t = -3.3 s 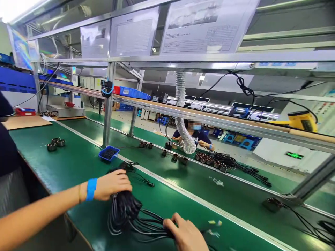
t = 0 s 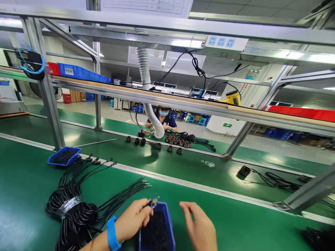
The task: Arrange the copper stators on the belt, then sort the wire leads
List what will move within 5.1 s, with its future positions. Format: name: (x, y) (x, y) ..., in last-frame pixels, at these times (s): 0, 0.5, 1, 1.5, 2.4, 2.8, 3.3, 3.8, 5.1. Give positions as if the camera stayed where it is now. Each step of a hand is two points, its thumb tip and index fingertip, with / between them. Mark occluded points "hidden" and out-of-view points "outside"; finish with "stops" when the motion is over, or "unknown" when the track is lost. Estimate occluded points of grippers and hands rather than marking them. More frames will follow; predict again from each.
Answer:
bunch of black cables with colored wire leads: (149, 205) (143, 200) (145, 204) (145, 205) (145, 208) (145, 209) (145, 207) (145, 210) (141, 202)
left hand: (154, 211)/(153, 219) (149, 204)/(147, 206) (154, 212)/(149, 215) (154, 207)/(148, 214) (153, 212)/(148, 217) (154, 213)/(148, 218) (154, 210)/(148, 216) (155, 214)/(149, 220) (150, 202)/(148, 207)
right hand: (178, 209)/(175, 211) (162, 210)/(160, 203) (157, 214)/(151, 216) (159, 207)/(155, 212) (157, 207)/(155, 211) (153, 210)/(151, 214) (153, 212)/(149, 210) (155, 208)/(151, 213) (152, 216)/(150, 211)

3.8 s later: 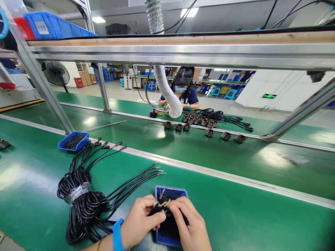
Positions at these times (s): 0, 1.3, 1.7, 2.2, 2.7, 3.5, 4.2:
bunch of black cables with colored wire leads: (158, 207) (152, 200) (157, 203) (155, 202) (157, 204) (157, 206) (157, 209)
left hand: (170, 216)/(163, 219) (164, 204)/(162, 204) (168, 212)/(165, 210) (166, 208)/(161, 210) (169, 212)/(163, 215) (169, 214)/(161, 217) (172, 219)/(160, 219)
right hand: (170, 206)/(165, 211) (167, 208)/(165, 204) (170, 204)/(167, 209) (173, 204)/(169, 211) (171, 207)/(168, 214) (173, 206)/(171, 216) (170, 208)/(170, 217)

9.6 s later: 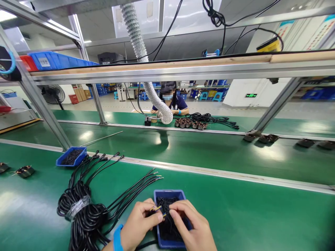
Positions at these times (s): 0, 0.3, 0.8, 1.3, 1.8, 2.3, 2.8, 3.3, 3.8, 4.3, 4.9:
bunch of black cables with colored wire leads: (153, 211) (153, 210) (152, 209) (154, 207) (153, 203) (156, 209) (157, 209) (157, 213) stops
small black sleeve: hidden hidden hidden hidden hidden hidden (170, 204) (170, 211) (168, 212) (169, 210) (170, 209)
left hand: (166, 215)/(161, 223) (165, 213)/(163, 217) (164, 215)/(160, 222) (163, 213)/(160, 214) (159, 202)/(163, 208) (165, 210)/(161, 215) (167, 210)/(162, 216) (166, 214)/(165, 220) (164, 213)/(165, 216) (165, 213)/(164, 217) (164, 214)/(163, 218)
right hand: (171, 210)/(169, 213) (168, 211)/(164, 213) (173, 211)/(166, 211) (169, 215)/(163, 214) (170, 218)/(171, 224) (169, 207)/(167, 212) (174, 206)/(169, 209) (174, 212)/(169, 212) (172, 212)/(167, 215) (169, 213)/(165, 214) (171, 207)/(167, 211)

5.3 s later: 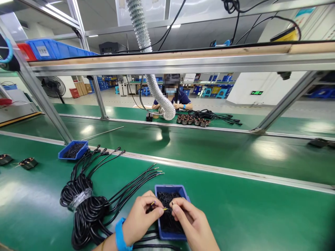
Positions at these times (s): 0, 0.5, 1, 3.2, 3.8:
small black sleeve: (172, 204) (173, 203) (171, 203) (170, 204) (165, 207)

